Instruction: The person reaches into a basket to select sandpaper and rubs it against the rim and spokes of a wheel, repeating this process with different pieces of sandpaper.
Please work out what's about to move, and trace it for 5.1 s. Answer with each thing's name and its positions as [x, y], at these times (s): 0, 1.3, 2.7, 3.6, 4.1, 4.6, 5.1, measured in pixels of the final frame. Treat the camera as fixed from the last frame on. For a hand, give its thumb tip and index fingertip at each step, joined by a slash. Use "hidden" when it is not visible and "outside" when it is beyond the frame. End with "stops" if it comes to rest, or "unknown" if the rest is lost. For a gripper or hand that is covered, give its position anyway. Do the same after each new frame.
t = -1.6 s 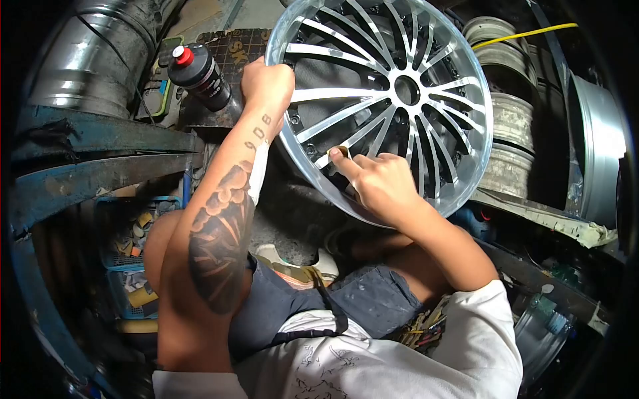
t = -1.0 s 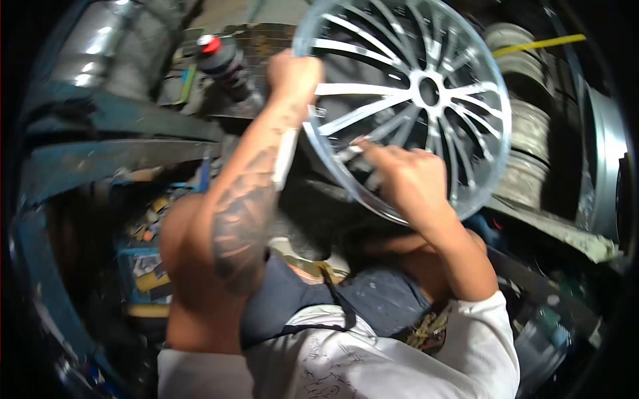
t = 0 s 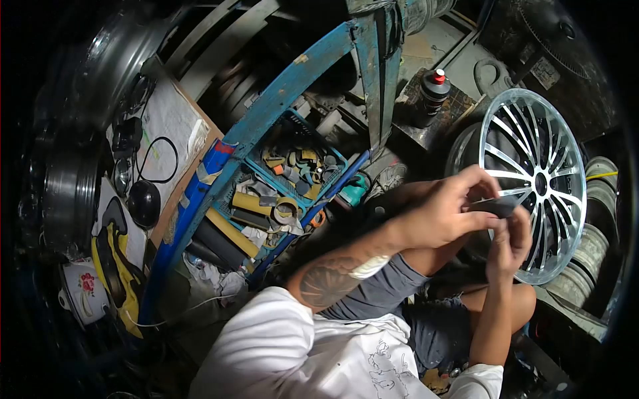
grey and yellow sandpaper piece: hidden hidden hidden hidden [324, 160] [364, 170] [433, 190]
left hand: [490, 221]/[495, 193] [307, 179]/[300, 170] [313, 159]/[307, 160] [325, 167]/[320, 162] [330, 167]/[325, 167] [376, 242]/[380, 237] [321, 232]/[324, 231]
right hand: [496, 224]/[501, 206] [438, 232]/[434, 209] [436, 231]/[436, 208] [439, 230]/[437, 209] [438, 232]/[440, 212] [429, 253]/[431, 228] [449, 269]/[455, 254]

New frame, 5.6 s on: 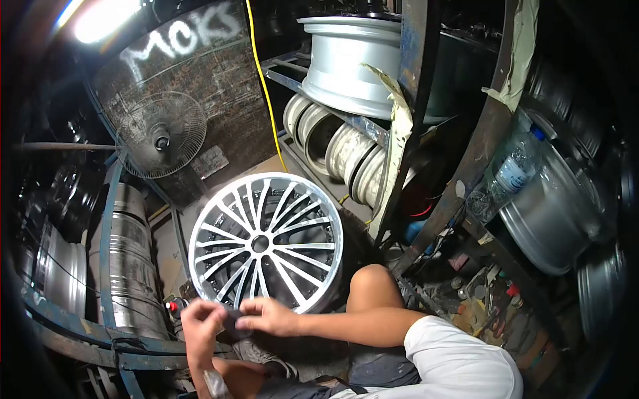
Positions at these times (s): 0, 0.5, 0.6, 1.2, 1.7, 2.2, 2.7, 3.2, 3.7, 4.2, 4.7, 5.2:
grey and yellow sandpaper piece: [233, 321] [254, 286] [255, 289] [247, 303] [252, 309] [246, 307] [248, 309] [233, 272] [241, 259] [246, 300] [248, 306] [249, 307]
left hand: [222, 311]/[219, 313] [200, 271]/[187, 271] [199, 275]/[193, 273] [204, 280]/[196, 276] [203, 280]/[197, 278] [204, 280]/[197, 278] [204, 280]/[198, 278] [205, 279]/[198, 276] [210, 283]/[206, 283] [214, 282]/[209, 280] [208, 287]/[207, 281] [209, 287]/[207, 279]
right hand: [237, 325]/[238, 324] [248, 290]/[245, 289] [249, 289]/[245, 290] [256, 309]/[243, 306] [263, 309]/[254, 309] [258, 307]/[246, 310] [261, 310]/[251, 311] [241, 277]/[236, 270] [243, 267]/[248, 265] [253, 309]/[248, 304] [259, 309]/[250, 311] [259, 310]/[252, 310]

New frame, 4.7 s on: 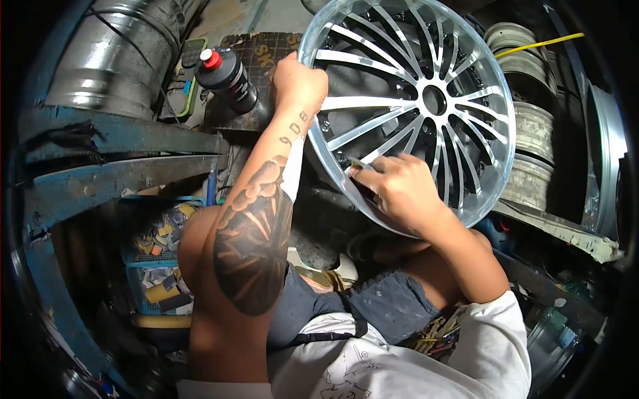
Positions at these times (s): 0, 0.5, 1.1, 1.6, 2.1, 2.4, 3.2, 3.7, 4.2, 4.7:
grey and yellow sandpaper piece: [360, 165] [360, 167] [364, 170] [362, 171] [368, 173] [362, 167] [367, 172] [367, 165] [390, 162] [402, 183]
left hand: [311, 74]/[313, 63] [310, 75]/[314, 60] [324, 69]/[316, 58] [311, 72]/[315, 59] [322, 70]/[314, 60] [318, 70]/[310, 60] [308, 68]/[310, 58] [310, 71]/[313, 57] [318, 69]/[315, 58] [316, 70]/[313, 59]
right hand: [375, 185]/[356, 173] [375, 187]/[359, 174] [373, 188]/[361, 176] [374, 189]/[359, 179] [384, 194]/[365, 181] [374, 186]/[356, 175] [382, 191]/[360, 178] [378, 184]/[359, 172] [395, 188]/[388, 173] [393, 188]/[398, 186]

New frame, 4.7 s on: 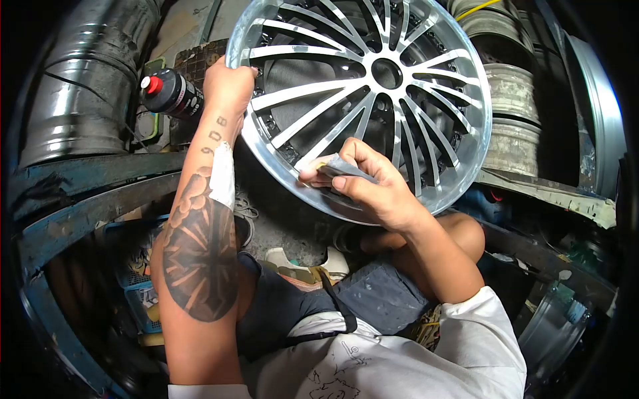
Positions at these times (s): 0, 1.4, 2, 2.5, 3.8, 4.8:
grey and yellow sandpaper piece: [345, 171] [307, 159] [304, 161] [312, 162] [315, 154] [313, 165]
right hand: [335, 179]/[342, 176] [330, 175]/[299, 162] [326, 176]/[303, 166] [333, 179]/[308, 166] [334, 175]/[311, 161] [335, 181]/[313, 168]

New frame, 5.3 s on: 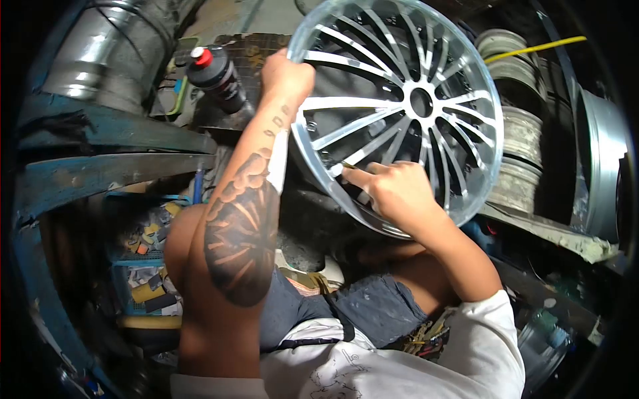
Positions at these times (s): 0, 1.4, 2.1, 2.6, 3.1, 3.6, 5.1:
grey and yellow sandpaper piece: [350, 167] [376, 164] [354, 163] [353, 166] [348, 158] [343, 165] [339, 163]
right hand: [373, 188]/[350, 170] [370, 179]/[380, 173] [367, 182]/[347, 168] [367, 187]/[347, 171] [364, 184]/[351, 173] [362, 186]/[347, 175] [359, 186]/[338, 171]

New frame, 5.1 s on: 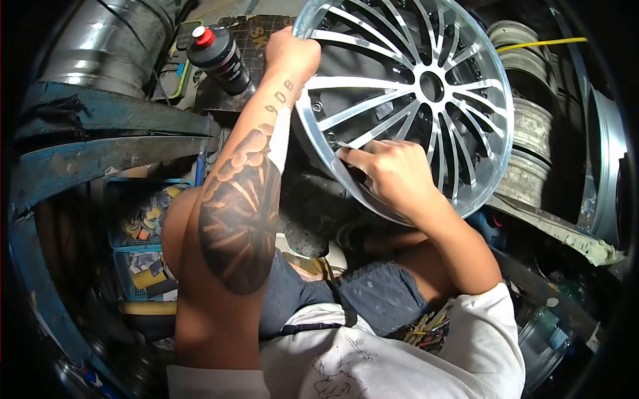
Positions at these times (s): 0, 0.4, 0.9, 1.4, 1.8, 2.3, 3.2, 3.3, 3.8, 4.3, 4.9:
grey and yellow sandpaper piece: [345, 146] [346, 146] [355, 143] [358, 146] [392, 147] [386, 178] [368, 149] [363, 147] [364, 151] [360, 142] [362, 149]
right hand: [366, 169]/[344, 153] [367, 170]/[345, 154] [374, 166]/[354, 153] [375, 169]/[356, 152] [387, 167]/[388, 149] [388, 175]/[380, 174] [373, 168]/[356, 150] [379, 171]/[356, 149] [376, 177]/[358, 156] [374, 170]/[356, 146] [383, 179]/[357, 154]

